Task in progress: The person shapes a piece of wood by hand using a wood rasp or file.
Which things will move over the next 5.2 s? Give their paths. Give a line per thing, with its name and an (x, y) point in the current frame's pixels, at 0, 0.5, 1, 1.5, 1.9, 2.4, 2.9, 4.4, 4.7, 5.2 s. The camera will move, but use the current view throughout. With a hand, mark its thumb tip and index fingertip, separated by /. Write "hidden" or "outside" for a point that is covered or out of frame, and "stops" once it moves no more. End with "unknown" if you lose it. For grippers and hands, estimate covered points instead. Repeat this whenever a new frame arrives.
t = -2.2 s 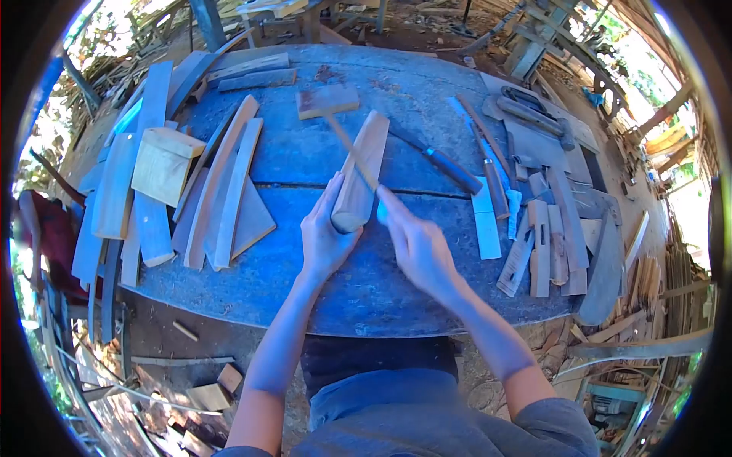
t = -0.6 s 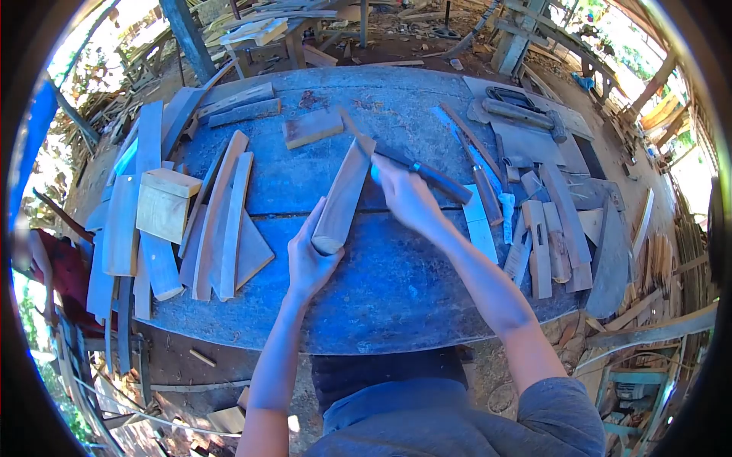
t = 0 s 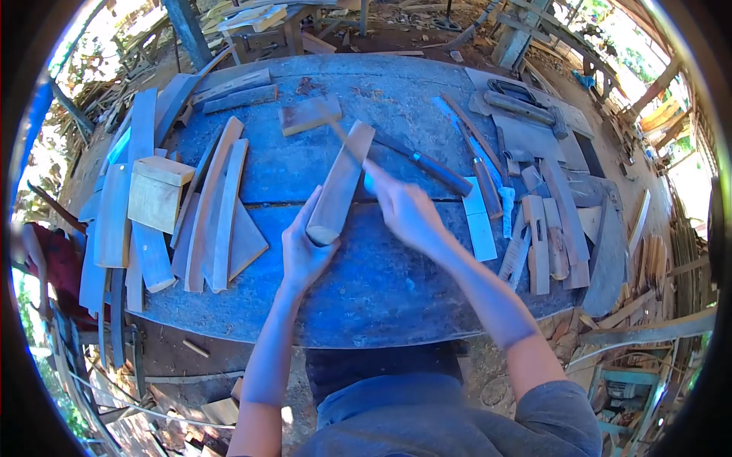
tapered wooden block: (341, 183) (341, 183) (342, 185) (343, 183) (340, 183) (344, 183) (318, 182) (363, 202) (356, 195) (335, 208)
metal file with blue wrapped handle: (360, 163) (360, 156) (370, 146) (359, 168) (364, 147) (357, 165) (391, 163) (419, 159) stops
left hand: (336, 236)/(319, 186) (337, 235)/(319, 187) (339, 234)/(319, 188) (340, 235)/(320, 187) (336, 236)/(318, 188) (339, 234)/(321, 188) (319, 222)/(302, 202) (351, 257)/(351, 198) (348, 240)/(325, 186) (323, 218)/(298, 202)
right hand: (379, 188)/(372, 161) (377, 190)/(368, 162) (381, 179)/(375, 153) (378, 203)/(372, 170) (380, 179)/(372, 151) (377, 197)/(370, 166) (400, 176)/(396, 158) (420, 190)/(423, 165) stops

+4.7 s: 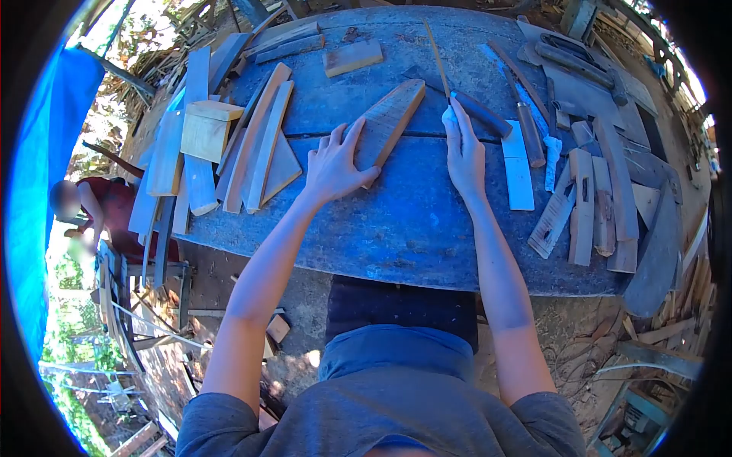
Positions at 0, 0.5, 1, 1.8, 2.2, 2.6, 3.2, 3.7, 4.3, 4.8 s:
tapered wooden block: (387, 126) (363, 136) (368, 112) (377, 120) (381, 122) (384, 124) (354, 126) (368, 145) (386, 181) (433, 176)
metal file with blue wrapped handle: (446, 89) (446, 88) (448, 89) (390, 135) (405, 104) (413, 96) (435, 98) (458, 121) (469, 137) (469, 137)
left hand: (375, 169)/(356, 117) (345, 141)/(330, 131) (354, 140)/(319, 91) (369, 159)/(344, 123) (373, 166)/(355, 126) (372, 170)/(356, 125) (346, 149)/(325, 133) (304, 159)/(317, 149) (321, 139)/(342, 128) (360, 151)/(389, 123)
right hand: (449, 123)/(453, 99) (448, 123)/(452, 100) (448, 123)/(454, 99) (408, 164)/(405, 134) (415, 137)/(414, 108) (418, 125)/(417, 97) (441, 113)/(442, 98) (467, 156)/(470, 130) (490, 184)/(471, 157) (504, 199)/(482, 192)

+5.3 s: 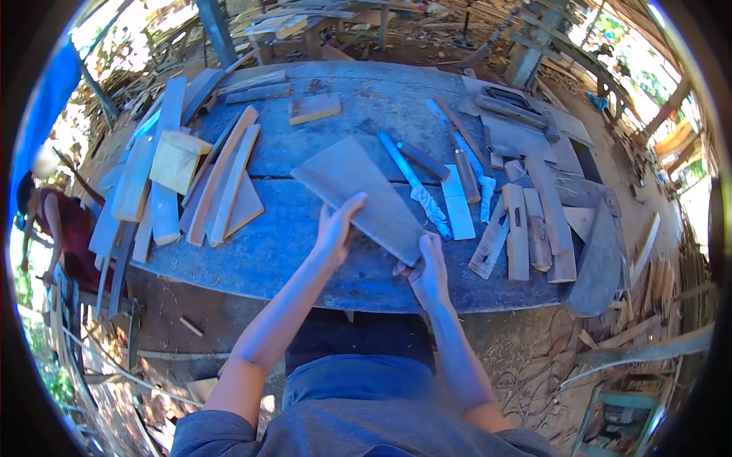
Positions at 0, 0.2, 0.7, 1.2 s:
tapered wooden block: (360, 197) (345, 206) (317, 197) (281, 184)
left hand: (365, 196)/(358, 189) (326, 186)/(339, 187) (293, 172)/(319, 175) (280, 157)/(266, 144)
right hand: (428, 236)/(414, 233) (405, 245)/(395, 241) (388, 253)/(378, 249) (388, 254)/(379, 250)

